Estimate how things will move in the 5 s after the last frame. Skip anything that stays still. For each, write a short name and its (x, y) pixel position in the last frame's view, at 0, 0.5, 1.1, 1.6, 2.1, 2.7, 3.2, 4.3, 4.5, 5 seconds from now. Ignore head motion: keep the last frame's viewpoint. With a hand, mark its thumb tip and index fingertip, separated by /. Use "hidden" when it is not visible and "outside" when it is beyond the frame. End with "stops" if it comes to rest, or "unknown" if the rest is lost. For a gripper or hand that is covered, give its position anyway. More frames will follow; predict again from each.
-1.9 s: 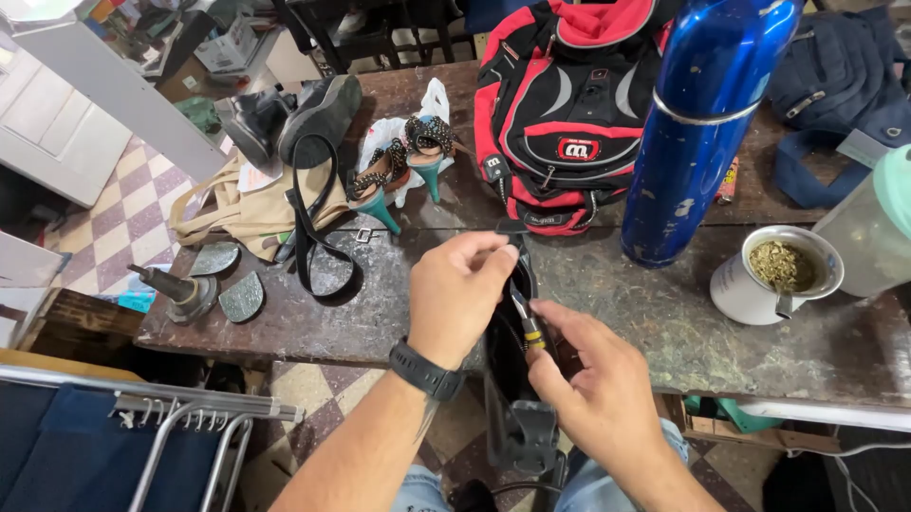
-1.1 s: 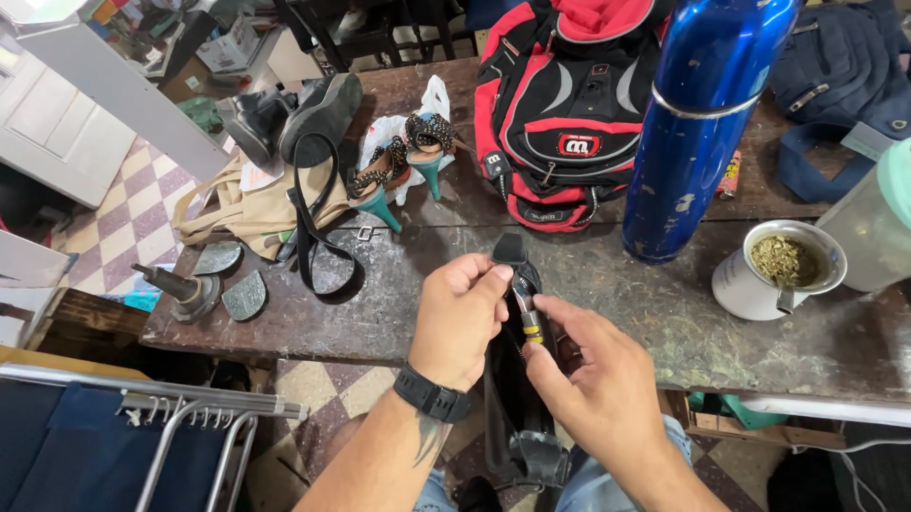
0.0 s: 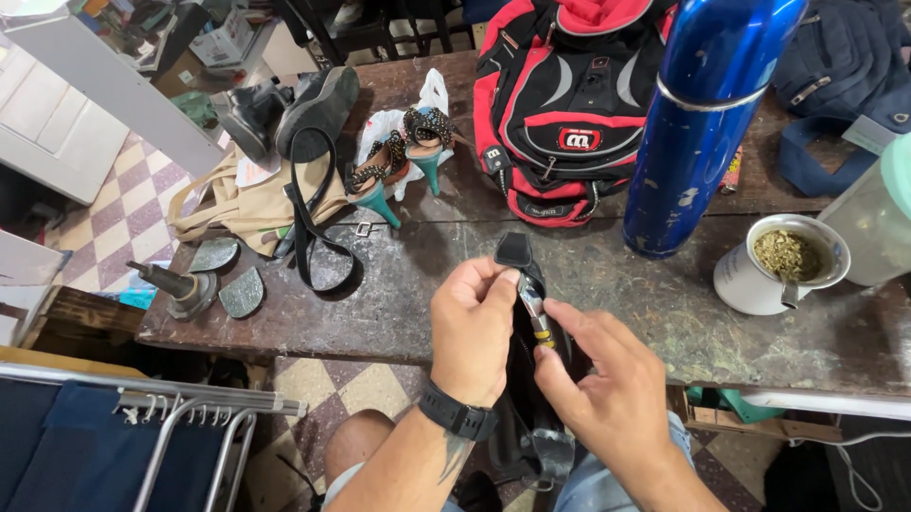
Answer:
black leather zippered bag: (524, 381) (530, 384) (533, 387) (535, 389) (539, 388) (548, 379) (533, 367) (519, 334) stops
gray and yellow utility knife: (544, 337) (552, 336) (556, 342) (559, 345) (572, 349) (600, 374) (639, 417) (614, 344) (641, 315) (674, 262)
left hand: (511, 273)/(518, 272) (517, 282)/(509, 265) (518, 286)/(500, 271) (520, 285)/(500, 272) (523, 284)/(500, 276) (513, 302)/(549, 282) (522, 288)/(536, 290) (458, 276)/(478, 258) (462, 276)/(462, 282) (473, 287)/(469, 279)
right hand: (548, 351)/(547, 304) (554, 346)/(555, 303) (558, 352)/(562, 309) (562, 355)/(566, 312) (574, 357)/(577, 319) (600, 341)/(582, 308) (655, 374)/(623, 356) (537, 404)/(590, 345) (581, 396)/(605, 320) (645, 310)/(631, 217)

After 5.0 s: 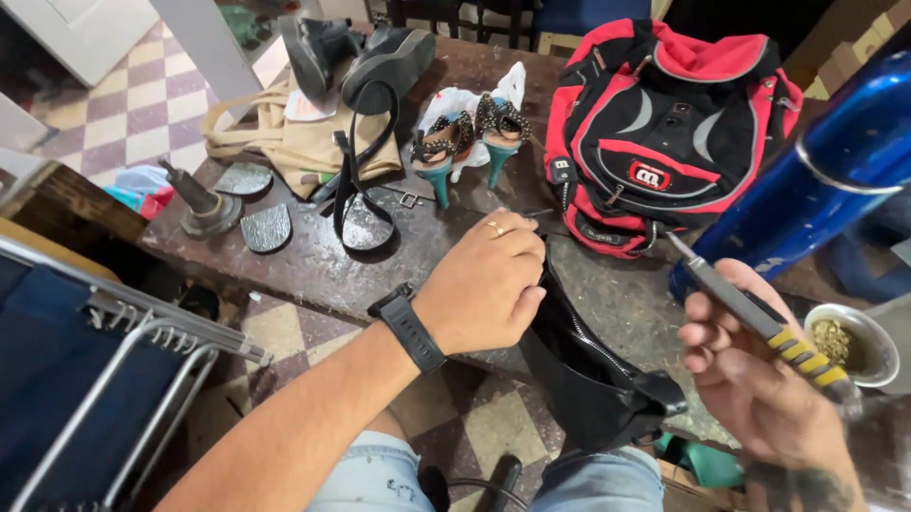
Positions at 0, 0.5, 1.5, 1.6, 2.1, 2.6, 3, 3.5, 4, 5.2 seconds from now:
black leather zippered bag: (576, 356) (566, 354) (565, 357) (565, 358) (562, 357) stops
gray and yellow utility knife: (769, 327) (636, 312) (626, 320) (615, 318) (611, 312) (607, 315) (608, 315) (616, 322) (606, 318) (714, 399)
left hand: (540, 292)/(535, 283) (525, 284)/(522, 287) (520, 290)/(516, 298) (522, 290)/(516, 300) (519, 291)/(515, 303) (519, 296)/(516, 305) (518, 307)/(509, 320) (519, 319)/(504, 330) (518, 318)/(502, 331) (528, 318)/(515, 320)
right hand: (726, 365)/(728, 270) (611, 325)/(606, 273) (601, 334)/(589, 276) (593, 331)/(577, 275) (590, 331)/(574, 273) (586, 334)/(563, 279) (587, 334)/(567, 280) (594, 344)/(574, 290) (583, 341)/(563, 286) (680, 397)/(717, 353)

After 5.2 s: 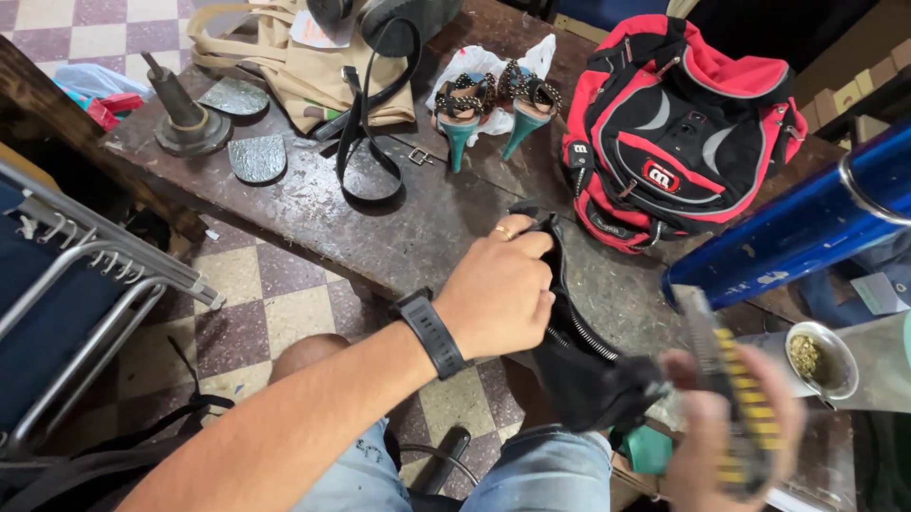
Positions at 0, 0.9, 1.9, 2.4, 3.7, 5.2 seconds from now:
black leather zippered bag: (569, 338) (570, 356) (561, 341) (570, 340) (579, 351) (569, 359)
gray and yellow utility knife: (733, 398) (648, 320) (723, 344) (672, 417) (658, 319) (644, 423)
left hand: (547, 297)/(531, 297) (561, 310)/(546, 306) (529, 305)/(547, 308) (534, 308)/(563, 305) (543, 339)/(545, 334) (541, 312)/(537, 334)
right hand: (700, 392)/(741, 355) (609, 325)/(607, 285) (692, 340)/(691, 298) (624, 397)/(697, 403) (612, 328)/(608, 294) (572, 445)/(643, 445)

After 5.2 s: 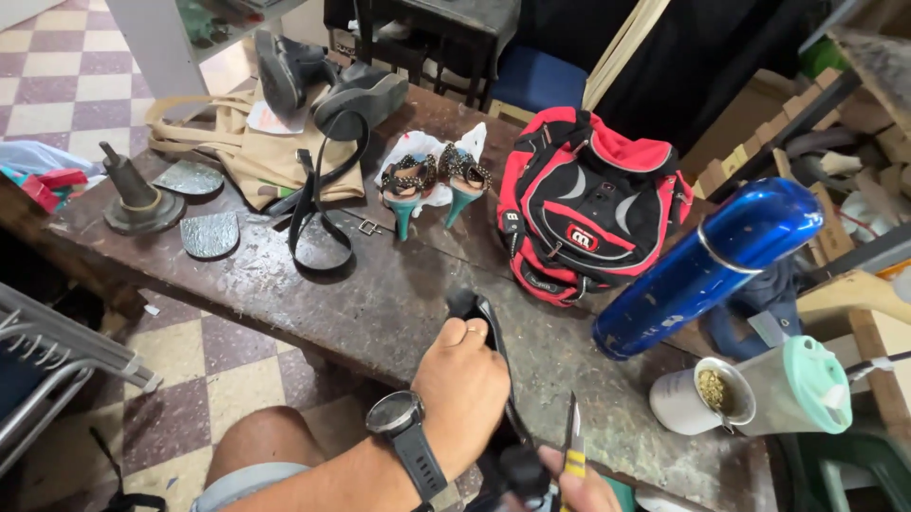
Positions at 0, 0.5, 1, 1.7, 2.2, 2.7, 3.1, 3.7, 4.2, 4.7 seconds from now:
black leather zippered bag: (507, 405) (516, 406) (527, 391) (530, 383) (532, 388) (537, 392) (536, 394) (506, 359) (526, 378) (521, 360)
gray and yellow utility knife: (574, 458) (583, 447) (622, 465) (682, 398) (605, 361) (602, 358) (587, 357) (626, 448) (679, 467) (678, 463)
left hand: (480, 363)/(479, 384) (509, 404)/(492, 400) (530, 394)/(511, 398) (527, 404)/(517, 405) (524, 420)/(516, 416) (528, 430)/(521, 418) (527, 423)/(522, 416) (543, 374)/(520, 410) (534, 393)/(526, 415) (552, 387)/(550, 382)
right hand: (514, 489)/(573, 478) (581, 475)/(566, 445) (589, 468)/(597, 447) (697, 394)/(653, 368) (577, 351)/(556, 347) (566, 350)/(553, 349) (547, 354)/(542, 357) (559, 468)/(628, 429) (612, 450)/(680, 457) (680, 486)/(697, 431)

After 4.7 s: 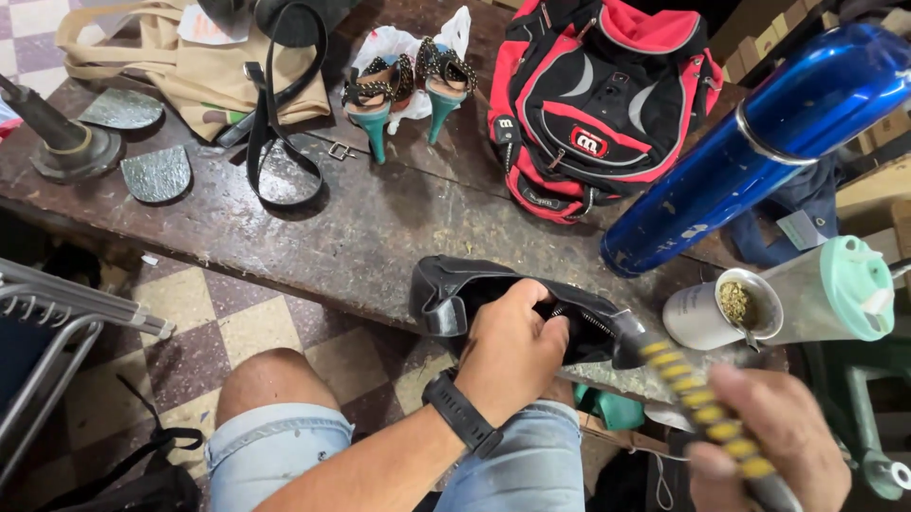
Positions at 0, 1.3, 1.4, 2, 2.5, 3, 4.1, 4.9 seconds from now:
gray and yellow utility knife: (700, 405) (583, 393) (581, 394) (579, 402) (577, 398) (615, 423) (744, 389) (620, 409)
left hand: (555, 323)/(553, 316) (549, 346)/(549, 304) (548, 349)/(550, 308) (552, 356)/(555, 324) (553, 358)/(554, 325) (562, 346)/(562, 345) (574, 323)/(588, 302) (565, 331)/(584, 305)
right hand: (702, 431)/(723, 368) (611, 424)/(588, 384) (609, 429)/(584, 386) (597, 486)/(582, 387) (602, 444)/(577, 377) (625, 497)/(637, 409) (713, 400)/(751, 363) (586, 423)/(619, 382)

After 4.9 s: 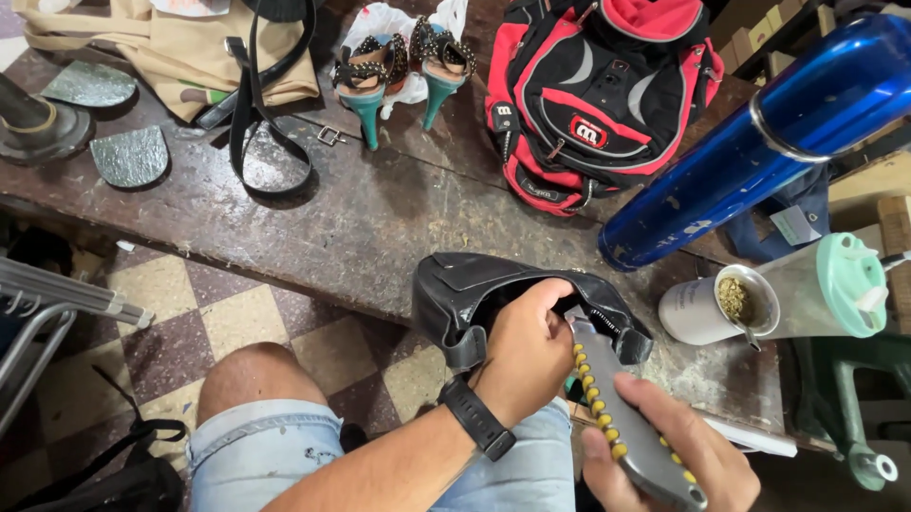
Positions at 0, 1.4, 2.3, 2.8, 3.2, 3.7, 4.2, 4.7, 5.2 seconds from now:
gray and yellow utility knife: (622, 408) (613, 404) (692, 352) (676, 318) (661, 314) (684, 300) (747, 317) (690, 416) (679, 405)
left hand: (563, 325)/(582, 298) (579, 347)/(588, 294) (605, 327)/(611, 325) (600, 315)/(610, 322) (611, 304)/(614, 313) (616, 309)/(623, 327) (610, 316)/(616, 328) (600, 325)/(605, 346) (604, 327)/(584, 352)
right hand: (587, 423)/(621, 380) (576, 418)/(623, 379) (607, 355)/(687, 357) (634, 339)/(682, 323) (639, 352)/(659, 315) (655, 300)/(688, 287) (719, 338)/(752, 299) (658, 426)/(682, 380) (646, 402)/(677, 368)

